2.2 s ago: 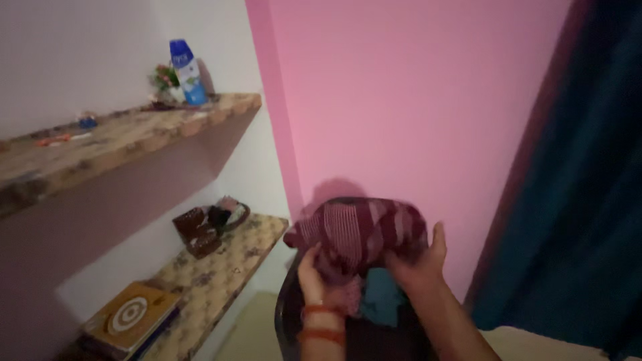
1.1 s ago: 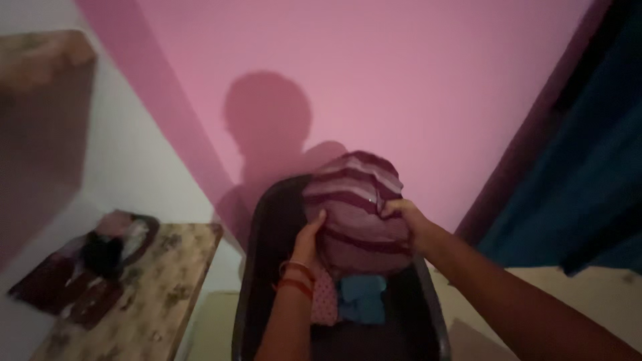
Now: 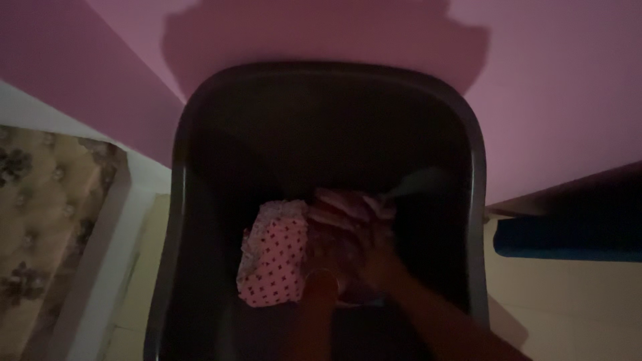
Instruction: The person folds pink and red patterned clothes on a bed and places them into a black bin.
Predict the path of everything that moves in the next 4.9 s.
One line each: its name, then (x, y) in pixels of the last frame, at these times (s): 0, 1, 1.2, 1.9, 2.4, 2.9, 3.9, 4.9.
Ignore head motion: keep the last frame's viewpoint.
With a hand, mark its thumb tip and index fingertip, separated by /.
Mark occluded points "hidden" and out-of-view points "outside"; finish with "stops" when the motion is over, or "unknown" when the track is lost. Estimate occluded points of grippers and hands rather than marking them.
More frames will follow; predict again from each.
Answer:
maroon striped folded cloth: (351, 239) (363, 286) stops
left hand: (348, 231)/(339, 214) (322, 232)/(279, 193) (316, 303)/(259, 233) unknown
right hand: (346, 252)/(353, 217) (446, 273)/(524, 194) outside/(631, 255) unknown

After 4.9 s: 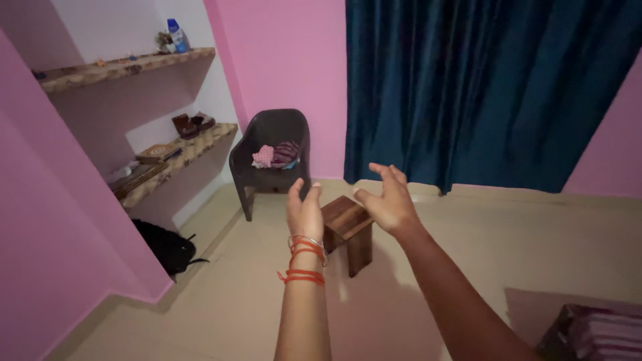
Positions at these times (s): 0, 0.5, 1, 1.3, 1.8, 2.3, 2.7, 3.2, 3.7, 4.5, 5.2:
left hand: (316, 184)/(301, 178) (307, 233)/(291, 217) (337, 349)/(319, 304) outside/(393, 347) outside outside unknown
right hand: (359, 193)/(375, 165) (370, 248)/(401, 207) outside/(468, 329) outside outside unknown

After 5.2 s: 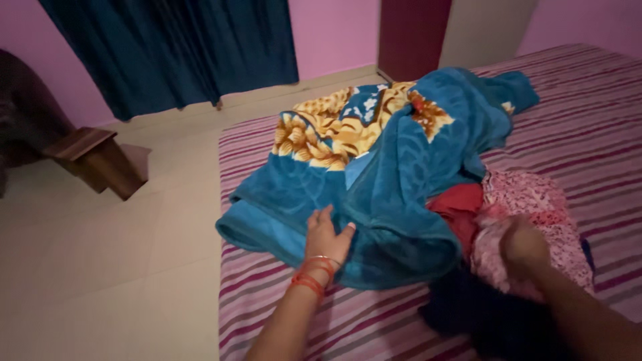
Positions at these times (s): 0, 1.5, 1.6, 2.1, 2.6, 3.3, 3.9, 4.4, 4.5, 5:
pink speckled garment: (532, 226) (416, 250) (417, 248) (406, 238) (373, 275) (371, 273) (368, 274) (302, 249) (314, 252) (310, 253)
left hand: (352, 224)/(328, 205) (321, 233)/(319, 244) (321, 233)/(319, 247) (282, 225)/(299, 226) (303, 273)/(268, 245) (287, 324)/(275, 287) (275, 307)/(246, 307) (239, 196)/(203, 172) (275, 215)/(240, 185) (308, 292)/(289, 263)
right hand: (496, 235)/(497, 229) (381, 251)/(379, 210) (382, 247)/(380, 215) (292, 231)/(289, 229) (335, 268)/(320, 235) (368, 304)/(336, 260) (350, 302)/(334, 264) (281, 221)/(275, 177) (289, 224)/(268, 178) (350, 277)/(315, 250)

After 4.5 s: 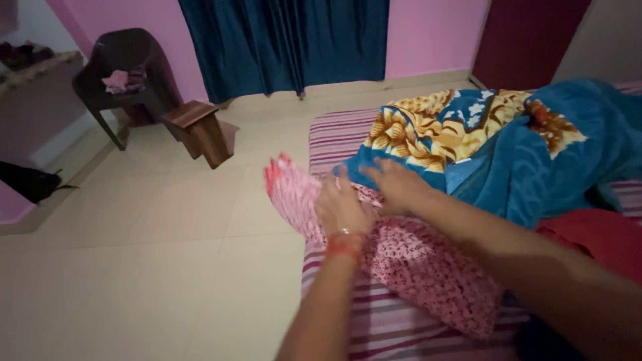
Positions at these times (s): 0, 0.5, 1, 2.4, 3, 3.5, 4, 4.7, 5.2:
pink speckled garment: (396, 249) (382, 250) (375, 258) (382, 253) (369, 300) (368, 292) (334, 250) (343, 244) (341, 110)
left hand: (366, 204)/(338, 168) (379, 288)/(361, 255) (379, 315)/(352, 280) (379, 309)/(353, 281) (302, 300)/(302, 309) (318, 300)/(298, 305) (310, 306)/(302, 312) (294, 233)/(289, 238) (124, 34)/(143, 9)
right hand: (375, 215)/(362, 166) (423, 284)/(389, 248) (432, 290)/(387, 253) (401, 254)/(393, 222) (380, 268)/(370, 251) (402, 250)/(407, 243) (400, 265)/(405, 266) (365, 195)/(356, 194) outside

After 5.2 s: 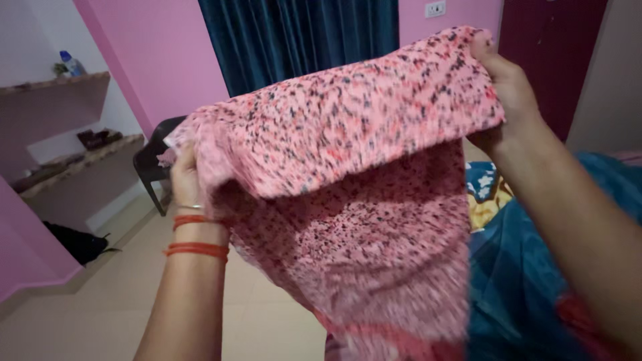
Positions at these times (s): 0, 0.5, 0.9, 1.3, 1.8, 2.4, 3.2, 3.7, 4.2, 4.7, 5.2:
pink speckled garment: (351, 191) (349, 151) (392, 189) (392, 251) (387, 252) (385, 264) (385, 264) (385, 264) (384, 278) (387, 279) (384, 283)
left hand: (194, 145)/(208, 127) (276, 101)/(266, 88) (307, 212)/(308, 200) (301, 292)/(303, 284) (365, 327)/(335, 286) (347, 357)/(342, 327) (347, 352)/(336, 330) outside/(328, 338) outside/(319, 350) outside/(340, 335) outside/(354, 347)
right hand: (478, 28)/(443, 39) (459, 51)/(454, 42) (496, 134)/(479, 127) (500, 229)/(500, 229) (439, 266)/(430, 255) (456, 314)/(437, 271) (459, 302)/(435, 276) (456, 302)/(438, 283) (457, 317)/(438, 303) (454, 301)/(441, 267) (448, 307)/(434, 281)

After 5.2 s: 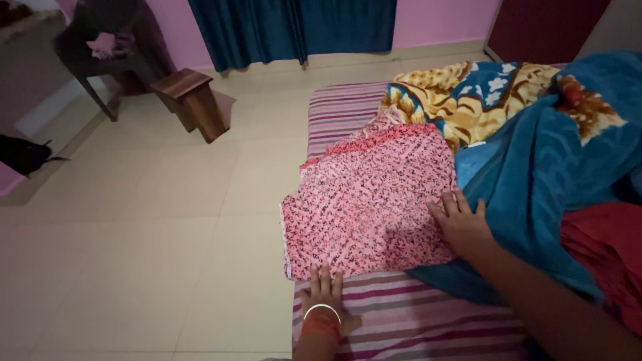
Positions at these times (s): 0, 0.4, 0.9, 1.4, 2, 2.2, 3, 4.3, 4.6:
pink speckled garment: (373, 204) (373, 204) (375, 203) (379, 201) (343, 206) (342, 206) (346, 206) (355, 203) (359, 203)
left hand: (362, 321)/(338, 268) (364, 334)/(337, 272) (350, 304)/(338, 273) (362, 333)/(340, 275) (363, 336)/(339, 280) (364, 332)/(339, 277) (295, 268)/(267, 266) (353, 259)/(334, 246) (342, 260)/(324, 261)
right hand: (442, 227)/(429, 201) (445, 227)/(431, 202) (442, 210)/(456, 173) (450, 227)/(456, 208) (360, 246)/(360, 211) (360, 258)/(360, 211) (386, 248)/(368, 216) (383, 238)/(377, 222) (391, 237)/(409, 221)

